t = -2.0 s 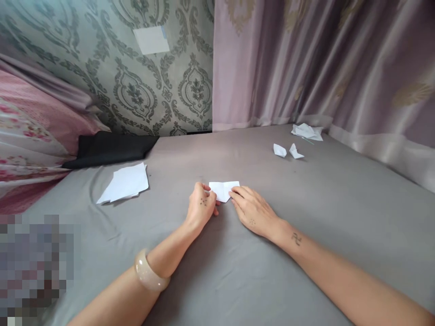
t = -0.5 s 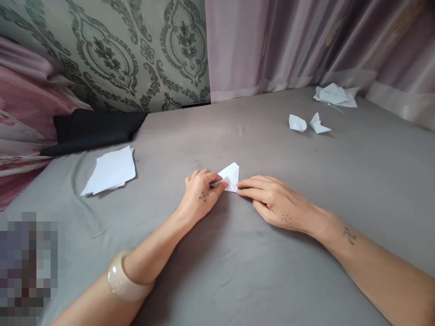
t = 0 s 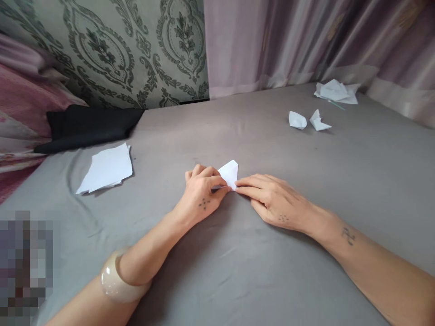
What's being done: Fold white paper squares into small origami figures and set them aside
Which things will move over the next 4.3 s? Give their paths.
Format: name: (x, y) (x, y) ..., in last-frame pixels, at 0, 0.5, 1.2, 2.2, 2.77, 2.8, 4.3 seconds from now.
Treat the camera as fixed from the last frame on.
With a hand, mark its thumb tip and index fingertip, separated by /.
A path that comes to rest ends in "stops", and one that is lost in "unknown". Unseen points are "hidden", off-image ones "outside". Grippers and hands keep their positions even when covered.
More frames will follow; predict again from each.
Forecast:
left hand: (230, 187)/(229, 190) (225, 180)/(223, 187) (224, 180)/(221, 185) (221, 178)/(218, 184) (220, 177)/(218, 183) (219, 177)/(217, 182) (209, 186)/(207, 182)
right hand: (254, 195)/(233, 193) (254, 194)/(233, 194) (252, 197)/(231, 195) (247, 195)/(232, 198) (247, 197)/(235, 200) (246, 197)/(234, 200) (235, 203)/(228, 196)

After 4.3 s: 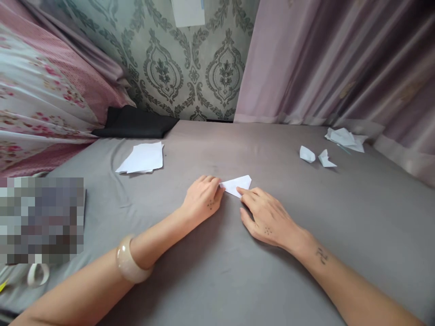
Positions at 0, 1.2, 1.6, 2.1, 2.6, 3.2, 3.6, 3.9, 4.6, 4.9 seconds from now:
left hand: (224, 190)/(222, 187) (230, 188)/(229, 182) (230, 186)/(232, 178) (230, 186)/(233, 187) (232, 189)/(233, 184) (232, 189)/(233, 183) (232, 189)/(236, 183) (232, 189)/(234, 188) (232, 189)/(236, 183) (232, 189)/(235, 183)
right hand: (244, 209)/(239, 203) (246, 190)/(241, 191) (244, 187)/(243, 185) (239, 197)/(236, 201) (240, 196)/(243, 182) (241, 196)/(242, 184) (242, 197)/(243, 187) (242, 197)/(244, 190) (242, 196)/(240, 184) (242, 196)/(241, 184)

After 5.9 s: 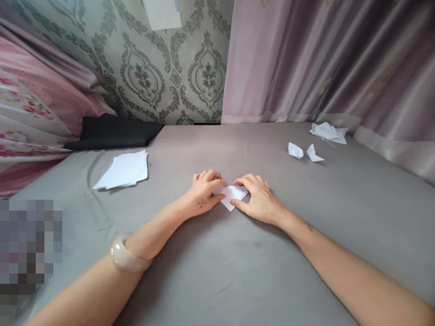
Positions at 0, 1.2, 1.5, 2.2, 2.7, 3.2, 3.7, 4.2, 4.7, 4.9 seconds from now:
left hand: (223, 195)/(228, 188) (223, 195)/(225, 189) (223, 195)/(226, 188) (225, 193)/(223, 195) (220, 194)/(223, 198) (218, 197)/(221, 202) (213, 213)/(217, 212) (221, 211)/(217, 213) (220, 191)/(216, 187) (221, 193)/(218, 188)
right hand: (233, 201)/(234, 187) (233, 201)/(236, 189) (234, 202)/(237, 190) (232, 195)/(232, 197) (240, 195)/(231, 199) (246, 198)/(235, 202) (249, 204)/(239, 202) (237, 209)/(230, 197) (240, 194)/(242, 193) (240, 195)/(234, 181)

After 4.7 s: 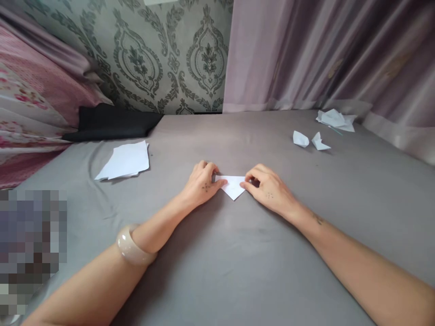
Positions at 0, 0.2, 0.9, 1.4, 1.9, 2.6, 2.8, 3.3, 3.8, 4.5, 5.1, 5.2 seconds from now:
left hand: (224, 181)/(219, 176) (224, 182)/(221, 177) (230, 178)/(227, 179) (227, 183)/(224, 187) (225, 184)/(222, 187) (224, 181)/(215, 189) (224, 181)/(214, 190) (225, 181)/(215, 189) (222, 182)/(220, 180) (227, 195)/(230, 195) (217, 196)/(215, 200) (216, 195)/(214, 200)
right hand: (244, 183)/(245, 182) (244, 183)/(237, 170) (247, 179)/(243, 180) (252, 182)/(247, 187) (248, 187)/(248, 192) (248, 184)/(254, 192) (247, 184)/(255, 192) (248, 185)/(257, 193) (249, 185)/(259, 192) (235, 199)/(233, 191) (250, 196)/(250, 196) (253, 197)/(253, 201)

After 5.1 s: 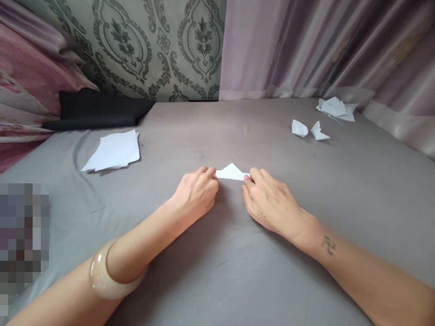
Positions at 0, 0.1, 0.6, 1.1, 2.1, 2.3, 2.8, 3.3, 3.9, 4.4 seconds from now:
folded white paper: (232, 173) (232, 173) (234, 173) (232, 158) (281, 162) (269, 167) (245, 192) (241, 183) stops
left hand: (212, 187)/(210, 192) (211, 187)/(209, 192) (221, 178)/(217, 176) (219, 166)/(219, 171) (258, 199)/(251, 205) (249, 185)/(246, 191) (239, 175)/(242, 177) (236, 168)/(238, 170) (237, 168)/(244, 165) (239, 171)/(247, 168)
right hand: (246, 187)/(246, 187) (248, 188)/(249, 192) (256, 172)/(247, 170) (256, 166)/(250, 154) (275, 157)/(274, 158) (267, 163)/(263, 164) (240, 186)/(246, 198) (255, 181)/(253, 183) (246, 189)/(239, 167) (247, 187)/(237, 168)

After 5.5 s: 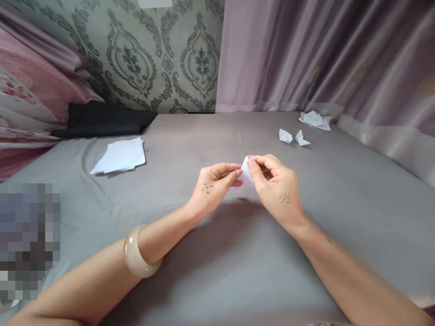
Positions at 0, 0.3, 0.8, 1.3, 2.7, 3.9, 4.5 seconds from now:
folded white paper: (247, 172) (247, 173) (244, 181) (237, 182) (241, 192) (234, 195) (241, 192)
left hand: (245, 171)/(247, 169) (245, 171)/(248, 169) (246, 169)/(249, 167) (236, 161)/(240, 162) (237, 170)/(238, 176) (236, 169)/(233, 175) (242, 169)/(239, 175)
right hand: (252, 162)/(246, 166) (250, 163)/(246, 169) (249, 168)/(245, 175) (239, 174)/(239, 181) (242, 170)/(241, 172) (241, 184)/(230, 182) (244, 171)/(236, 174)

